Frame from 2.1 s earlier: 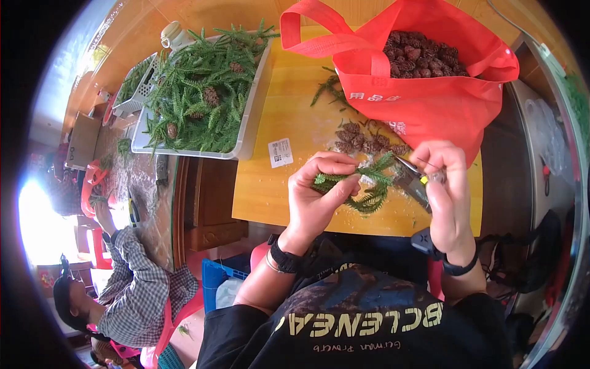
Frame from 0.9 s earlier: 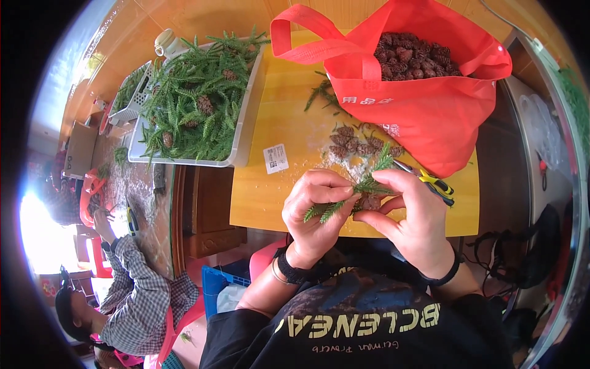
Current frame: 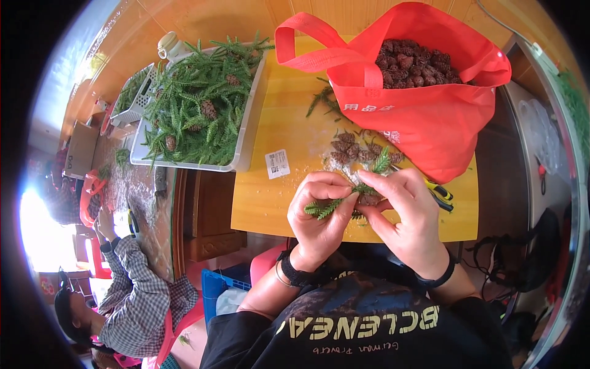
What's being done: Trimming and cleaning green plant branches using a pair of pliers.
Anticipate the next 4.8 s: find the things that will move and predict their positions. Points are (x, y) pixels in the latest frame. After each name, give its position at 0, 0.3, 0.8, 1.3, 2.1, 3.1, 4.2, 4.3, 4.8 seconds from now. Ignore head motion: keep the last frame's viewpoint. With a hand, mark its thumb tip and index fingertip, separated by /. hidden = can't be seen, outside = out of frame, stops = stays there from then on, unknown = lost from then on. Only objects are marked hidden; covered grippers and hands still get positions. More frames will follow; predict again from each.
green pine branch loop with pine cone: (361, 192) (361, 191) (362, 189) (358, 193) (364, 211) (363, 212) (368, 210) (369, 210) (363, 211)
left hand: (355, 196)/(342, 193) (355, 194)/(345, 190) (356, 192)/(350, 187) (363, 205)/(343, 191) (372, 216)/(365, 203) (373, 221)/(363, 208) (372, 216)/(359, 203) (373, 217)/(360, 204) (362, 221)/(350, 199)
right hand: (374, 208)/(363, 175) (371, 206)/(367, 171) (375, 206)/(367, 172) (377, 208)/(370, 181) (387, 206)/(387, 190) (379, 203)/(385, 193) (386, 197)/(380, 190) (388, 198)/(383, 190) (432, 176)/(434, 154)

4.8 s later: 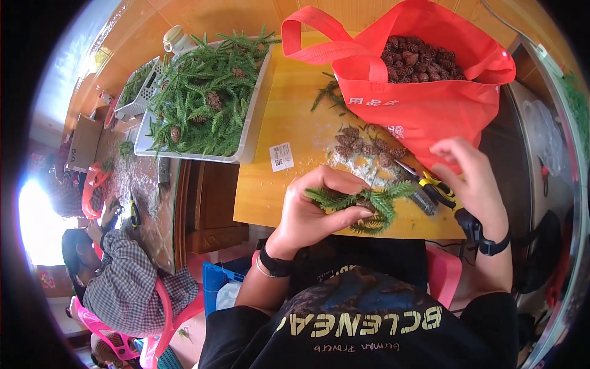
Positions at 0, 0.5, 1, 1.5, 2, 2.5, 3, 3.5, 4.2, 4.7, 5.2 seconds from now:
green pine branch loop with pine cone: (367, 203) (366, 211) (359, 211) (355, 219) (353, 224) (355, 189) (351, 167) (349, 198) (356, 227) (355, 209) (357, 164)
yellow and black needle-nose pliers: (429, 184) (425, 182) (471, 166) (422, 199) (416, 203) (425, 181) (414, 177) (426, 195) (417, 200) (419, 191) (418, 171)
left hand: (365, 213)/(354, 191) (360, 218)/(347, 193) (350, 223)/(340, 193) (347, 230)/(336, 198) (346, 236)/(339, 200) (361, 197)/(347, 177) (355, 170)/(352, 164) (351, 207)/(336, 180) (342, 235)/(340, 192) (349, 218)/(339, 183) (362, 171)/(357, 164)
right hand: (437, 172)/(439, 150) (433, 202)/(439, 190) (471, 189)/(461, 171) (434, 222)/(440, 206) (425, 224)/(439, 204) (437, 204)/(453, 188) (427, 210)/(444, 193) (444, 228)/(462, 202) (430, 230)/(437, 205) (430, 219)/(447, 197) (430, 198)/(447, 183)

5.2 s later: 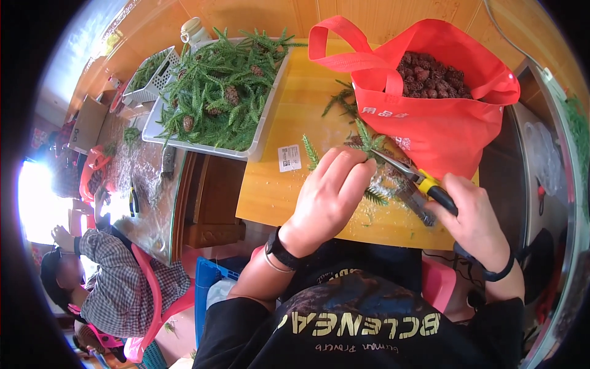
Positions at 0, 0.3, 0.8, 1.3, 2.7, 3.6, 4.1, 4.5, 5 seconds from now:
green pine branch loop with pine cone: (365, 170) (352, 173) (371, 220) (374, 229) (385, 206) (384, 213) (377, 228) (382, 223) (382, 233)
yellow and black needle-nose pliers: (421, 181) (442, 176) (417, 194) hidden (419, 200) stops
left hand: (369, 177)/(366, 170) (356, 184)/(341, 166) (368, 230)/(362, 199) (377, 239)/(380, 212) (387, 211)/(385, 202) (388, 218)/(389, 206) (377, 236)/(376, 203) (385, 230)/(380, 207) (382, 244)/(380, 213)
right hand: (430, 207)/(447, 194) (441, 201)/(446, 190) (424, 202)/(426, 182) (395, 232)/(399, 213) (413, 201)/(414, 189) (414, 206)/(419, 187) (410, 218)/(400, 198) (411, 209)/(417, 198) (417, 214)/(419, 203)

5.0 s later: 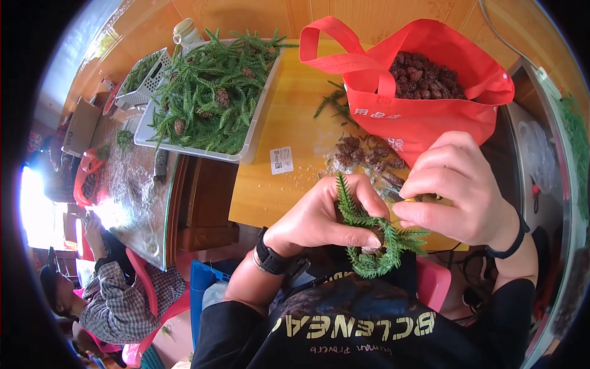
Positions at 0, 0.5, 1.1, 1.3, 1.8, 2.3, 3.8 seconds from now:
green pine branch loop with pine cone: (376, 235) (372, 226) (372, 220) (374, 233) (375, 220) (370, 229) (370, 238)
yellow and black needle-nose pliers: (406, 194) (406, 194) (406, 194) (406, 194) (406, 194) (406, 194) (429, 211)
left hand: (376, 246)/(374, 215) (376, 235)/(372, 208) (378, 230)/(372, 210) (378, 242)/(375, 216) (379, 226)/(373, 204) (370, 234)/(363, 203) (362, 240)/(366, 210)
right hand: (411, 216)/(413, 204) (412, 212)/(410, 199) (408, 204)/(413, 191) (410, 215)/(414, 203) (413, 209)/(417, 193) (425, 181)/(427, 163) (433, 222)/(445, 214)

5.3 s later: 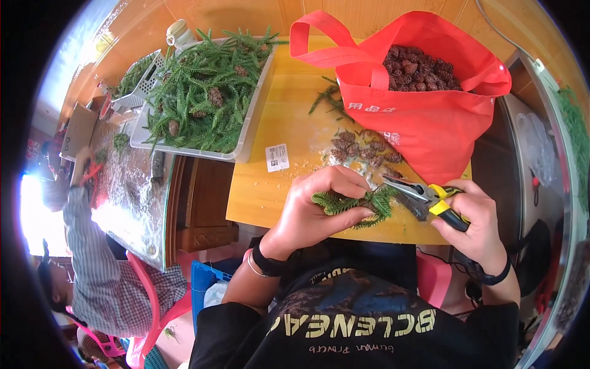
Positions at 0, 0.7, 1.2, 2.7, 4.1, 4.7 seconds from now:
green pine branch loop with pine cone: (361, 204) (361, 179) (363, 194) (355, 196) (353, 202) (342, 190)
yellow and black needle-nose pliers: (431, 198) (428, 197) (426, 197) (430, 201) (428, 236) (431, 177)
left hand: (366, 217)/(355, 198) (362, 198)/(361, 189) (366, 206)/(355, 192) (366, 206)/(350, 195) (365, 218)/(357, 201) (354, 194)/(352, 178)
right hand: (436, 221)/(449, 213) (431, 221)/(452, 216) (430, 222)/(451, 214) (440, 225)/(461, 215) (455, 267)/(437, 281) (440, 224)/(456, 193)

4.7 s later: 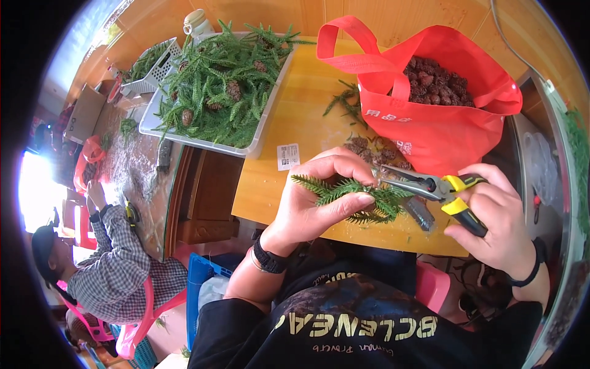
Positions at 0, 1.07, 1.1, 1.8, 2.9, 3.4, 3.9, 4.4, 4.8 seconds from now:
green pine branch loop with pine cone: (360, 196) (358, 206) (358, 206) (357, 207) (360, 212) (356, 211) stops
yellow and black needle-nose pliers: (443, 191) (436, 209) (437, 211) (431, 203) (431, 214) (433, 209) stops
left hand: (370, 202)/(370, 186) (374, 215)/(370, 202) (374, 216)/(370, 203) (374, 212)/(368, 200) (374, 220)/(371, 210) (376, 231)/(372, 210) (376, 228)/(372, 210) unknown
right hand: (447, 235)/(464, 208) (447, 232)/(471, 220) (447, 234)/(471, 221) (439, 230)/(462, 216) (437, 238)/(460, 226) (444, 224)/(461, 210) (442, 224)/(462, 213) (443, 225)/(465, 218) (433, 233)/(452, 217)

